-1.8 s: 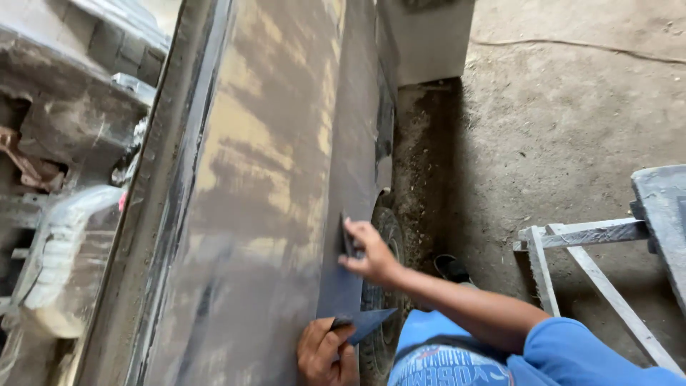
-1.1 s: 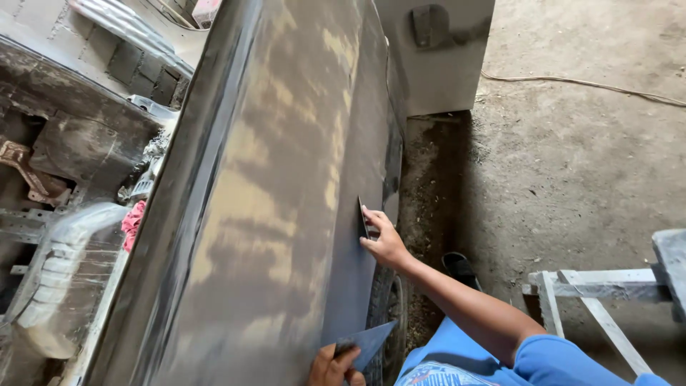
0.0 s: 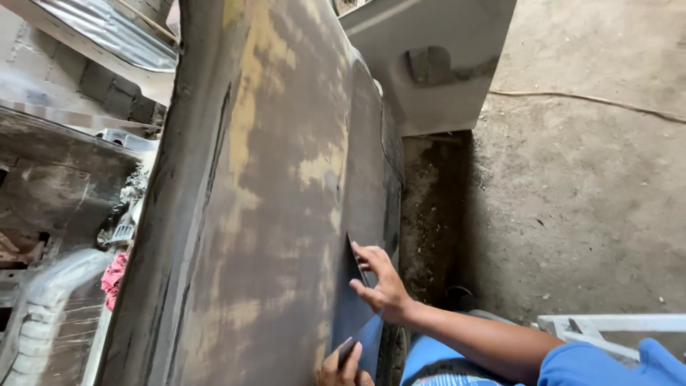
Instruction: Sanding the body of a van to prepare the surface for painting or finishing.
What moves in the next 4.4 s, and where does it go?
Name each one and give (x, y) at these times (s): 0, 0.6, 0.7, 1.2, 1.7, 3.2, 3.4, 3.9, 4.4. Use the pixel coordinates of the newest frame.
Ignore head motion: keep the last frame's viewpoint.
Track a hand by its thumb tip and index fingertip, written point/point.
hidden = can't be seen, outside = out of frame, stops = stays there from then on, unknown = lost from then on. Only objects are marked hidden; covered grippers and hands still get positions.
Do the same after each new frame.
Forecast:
metal putty spreader with dark grip: (362, 339) (347, 309) (344, 320) (346, 330) (347, 322) (336, 194) (329, 165) (333, 168) (336, 144)
metal putty spreader with dark grip: (358, 261) (369, 253) (372, 255) (382, 268) (380, 265) (364, 126) (350, 104) (347, 70) (340, 58)
left hand: (355, 361)/(356, 344) (355, 338)/(337, 315) (351, 345)/(332, 325) (346, 361)/(332, 347) (348, 352)/(336, 336) (344, 221)/(327, 200) (335, 189)/(319, 168) (334, 188)/(327, 173) (335, 166)/(327, 146)
right hand: (355, 267)/(359, 232) (366, 272)/(371, 245) (364, 307)/(363, 278) (373, 295)/(378, 266) (382, 287)/(380, 260) (359, 137)/(364, 126) (347, 116)/(349, 105) (344, 74)/(349, 74) (333, 69)/(336, 59)

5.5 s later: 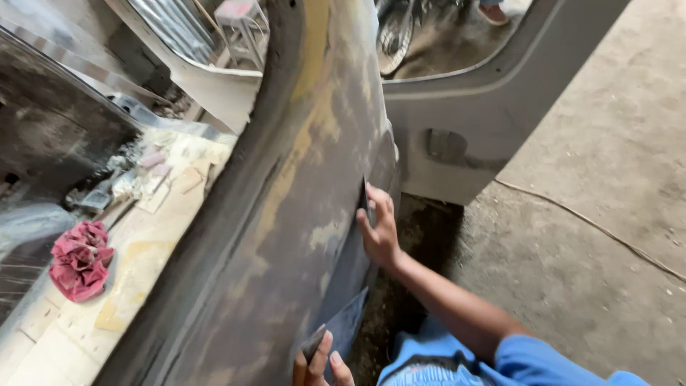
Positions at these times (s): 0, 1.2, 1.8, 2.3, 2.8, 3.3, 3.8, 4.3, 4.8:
metal putty spreader with dark grip: (340, 327) (436, 284) (497, 283) (599, 319) outside (658, 288) (617, 315) outside outside
metal putty spreader with dark grip: (366, 198) (445, 253) (494, 255) (592, 312) (658, 282) (547, 246) (562, 309) (528, 347) (483, 385)
left hand: (331, 352)/(326, 337) (445, 280)/(436, 277) (498, 271)/(496, 276) (621, 323)/(616, 329) outside (673, 316)/(653, 320) (592, 356)/(580, 362) outside outside
right hand: (352, 233)/(361, 205) (430, 237)/(423, 229) (477, 257)/(467, 249) (577, 317)/(554, 306) (640, 281)/(626, 283) (540, 238)/(527, 238) (562, 293)/(548, 288) (517, 346)/(505, 345) (466, 379)/(462, 374)

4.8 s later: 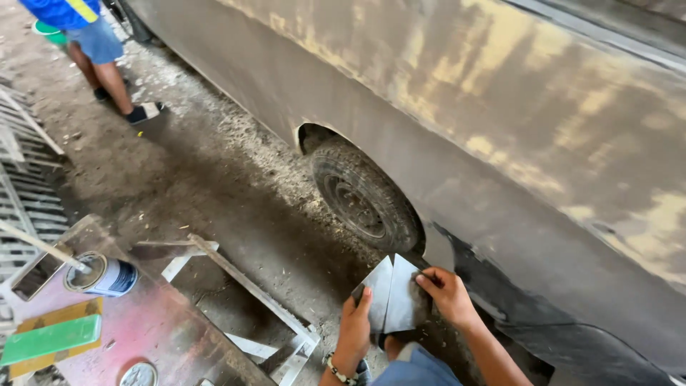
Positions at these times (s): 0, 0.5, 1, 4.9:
metal putty spreader with dark grip: (375, 294) (368, 246) (357, 226) hidden
metal putty spreader with dark grip: (407, 295) (388, 253) (381, 207) hidden
left hand: (368, 290)/(377, 291) (373, 245)/(376, 242) (339, 218)/(348, 222) unknown
right hand: (418, 280)/(418, 281) (391, 232)/(390, 234) (382, 193)/(374, 196) outside

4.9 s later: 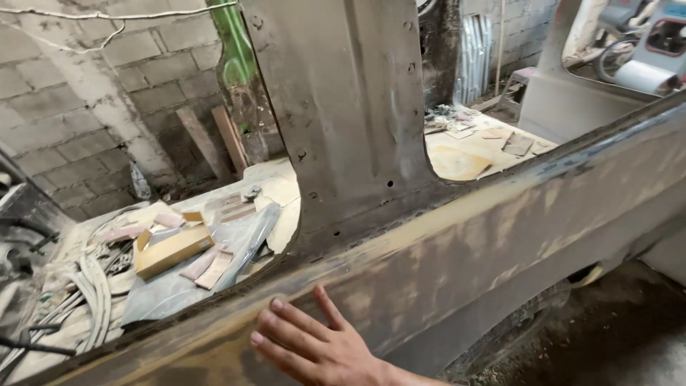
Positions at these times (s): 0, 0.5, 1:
right hand: (295, 350)/(282, 311) (364, 247)/(375, 214) (447, 280)/(457, 255)

